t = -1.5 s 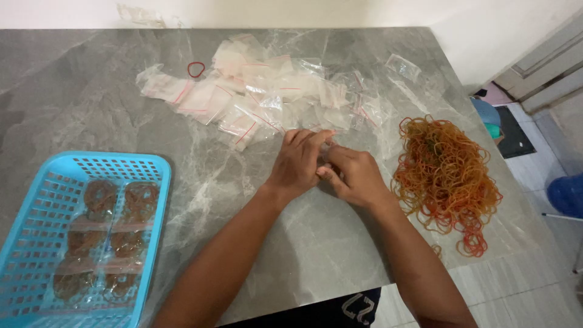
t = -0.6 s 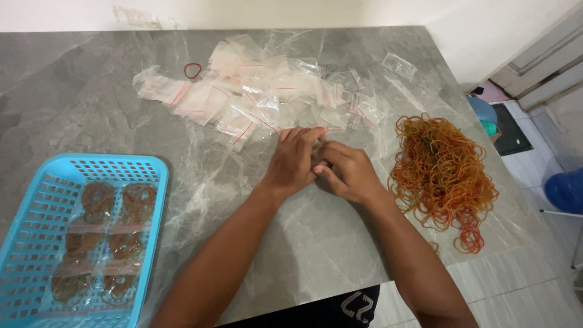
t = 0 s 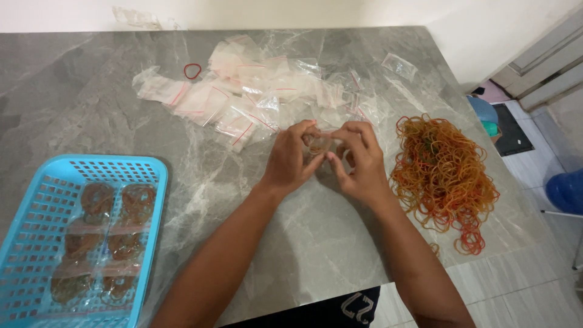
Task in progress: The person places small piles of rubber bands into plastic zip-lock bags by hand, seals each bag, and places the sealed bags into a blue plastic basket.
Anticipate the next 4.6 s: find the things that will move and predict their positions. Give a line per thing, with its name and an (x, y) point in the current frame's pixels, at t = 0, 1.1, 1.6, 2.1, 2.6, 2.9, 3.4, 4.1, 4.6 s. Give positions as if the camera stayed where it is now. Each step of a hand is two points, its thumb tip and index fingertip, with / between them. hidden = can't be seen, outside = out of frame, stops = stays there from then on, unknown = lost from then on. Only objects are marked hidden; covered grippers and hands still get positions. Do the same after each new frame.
left hand: (325, 155)/(313, 121) (324, 155)/(313, 123) (324, 154)/(316, 126) (321, 157)/(320, 129) (325, 150)/(313, 124) (324, 151)/(314, 124) (330, 156)/(317, 128) (330, 166)/(323, 134) (329, 156)/(313, 124)
right hand: (329, 151)/(331, 137) (331, 154)/(322, 134) (332, 154)/(324, 134) (327, 156)/(318, 144) (369, 129)/(376, 121) (393, 136)/(397, 133) (355, 134)/(362, 124) (313, 166)/(313, 155) (321, 158)/(323, 146)

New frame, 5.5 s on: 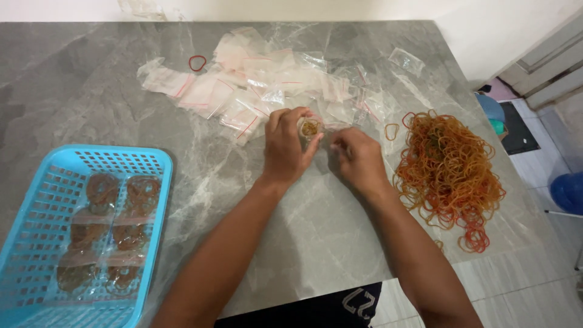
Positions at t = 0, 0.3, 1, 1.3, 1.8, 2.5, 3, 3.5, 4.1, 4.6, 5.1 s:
small clear zip-lock bag with rubber bands: (311, 128) (321, 134) (325, 143) (322, 142) (321, 138) (320, 140) (321, 139) (324, 138) stops
left hand: (321, 134)/(307, 109) (328, 141)/(321, 118) (331, 159)/(332, 127) (335, 153)/(324, 120) (328, 149)/(320, 115) (336, 156)/(321, 120) (333, 150)/(320, 118) (334, 158)/(323, 122) (332, 155)/(322, 121) (328, 143)/(325, 123) (326, 146)/(326, 123)
right hand: (331, 146)/(332, 142) (350, 132)/(352, 130) (319, 162)/(326, 158) (321, 155)/(320, 142) (330, 146)/(332, 140) (319, 155)/(319, 144) (325, 147)/(331, 134) (318, 155)/(321, 148) (320, 153)/(325, 137) (317, 156)/(322, 143) (315, 157)/(321, 148)

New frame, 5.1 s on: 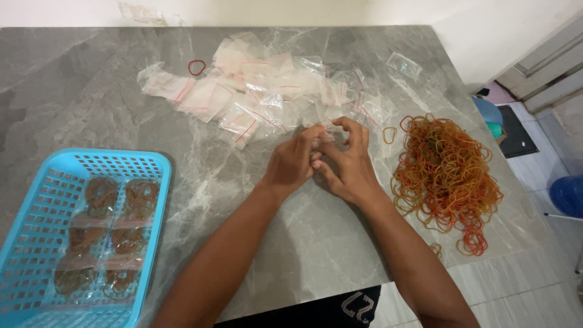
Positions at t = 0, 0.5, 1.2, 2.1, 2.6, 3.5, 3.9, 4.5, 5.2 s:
left hand: (323, 150)/(323, 128) (325, 156)/(329, 130) (328, 148)/(316, 118) (330, 149)/(313, 120) (328, 146)/(314, 122) (324, 147)/(323, 138) (324, 142)/(323, 138) (320, 134)/(318, 134) (312, 136)/(313, 135)
right hand: (313, 162)/(318, 152) (315, 161)/(321, 157) (380, 143)/(395, 126) (336, 152)/(341, 136) (324, 157)/(328, 139) (337, 139)/(340, 136) (335, 140)/(339, 139) (339, 137)/(340, 138) (340, 138)/(339, 134)

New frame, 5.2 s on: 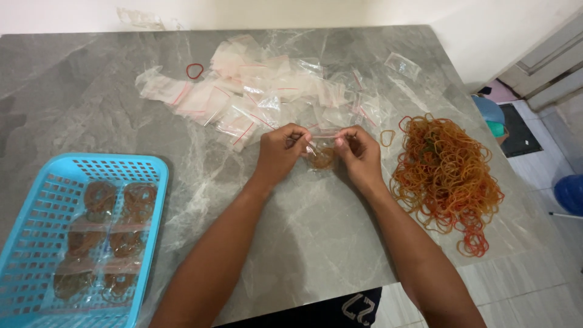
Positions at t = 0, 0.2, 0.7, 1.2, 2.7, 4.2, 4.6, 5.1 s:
left hand: (309, 137)/(310, 136) (308, 141)/(310, 139) (316, 144)/(314, 141) (315, 147)/(313, 145) (315, 144)/(313, 142) (321, 149)/(318, 145) stops
right hand: (337, 139)/(336, 136) (338, 139)/(338, 137) (341, 139)/(340, 138) (334, 144)/(335, 140) (333, 143)/(334, 141) (328, 143)/(325, 145) (325, 146)/(322, 152) (327, 144)/(323, 152)

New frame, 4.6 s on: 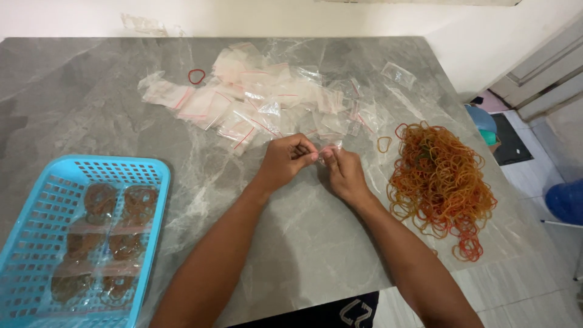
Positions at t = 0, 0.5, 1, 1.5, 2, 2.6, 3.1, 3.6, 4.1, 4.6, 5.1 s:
small clear zip-lock bag with rubber bands: (326, 153) (325, 152) (325, 153) (323, 154) (324, 162) (326, 159) (328, 159) (324, 164) (321, 166) (320, 158) (323, 150)
left hand: (318, 156)/(315, 152) (317, 154)/(316, 151) (318, 154)/(316, 151) (317, 154)/(314, 153) (318, 157)/(317, 154) (317, 155)/(314, 152) (316, 153)/(314, 150) (316, 156)/(314, 153) (317, 155)/(315, 152) (310, 145)/(308, 145) (316, 145)/(313, 141)
right hand: (325, 151)/(321, 157) (326, 149)/(322, 157) (322, 151)/(317, 155) (319, 155)/(313, 157) (324, 152)/(326, 149) (331, 147)/(332, 145) (340, 141)/(342, 141) (330, 149)/(332, 146) (324, 154)/(326, 151) (334, 146)/(335, 143) (338, 143)/(342, 142)

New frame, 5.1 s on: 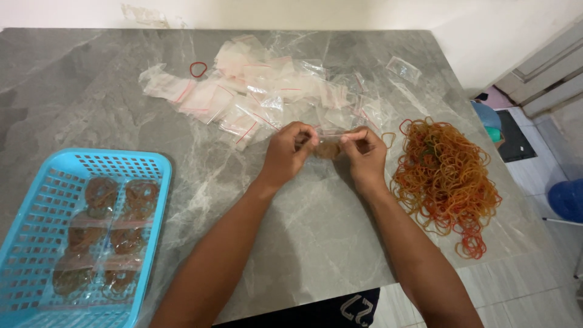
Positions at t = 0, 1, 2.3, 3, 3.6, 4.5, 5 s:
small clear zip-lock bag with rubber bands: (327, 146) (321, 139) (317, 144) (297, 173) (165, 221) outside outside
left hand: (320, 140)/(317, 137) (311, 139)/(307, 128) (330, 148)/(317, 121) (277, 196)/(266, 169) (134, 267)/(121, 234) outside outside
right hand: (343, 138)/(346, 138) (329, 146)/(335, 140) (330, 153)/(333, 143) (311, 156)/(317, 137) (193, 187)/(197, 178) (20, 251)/(8, 231) outside

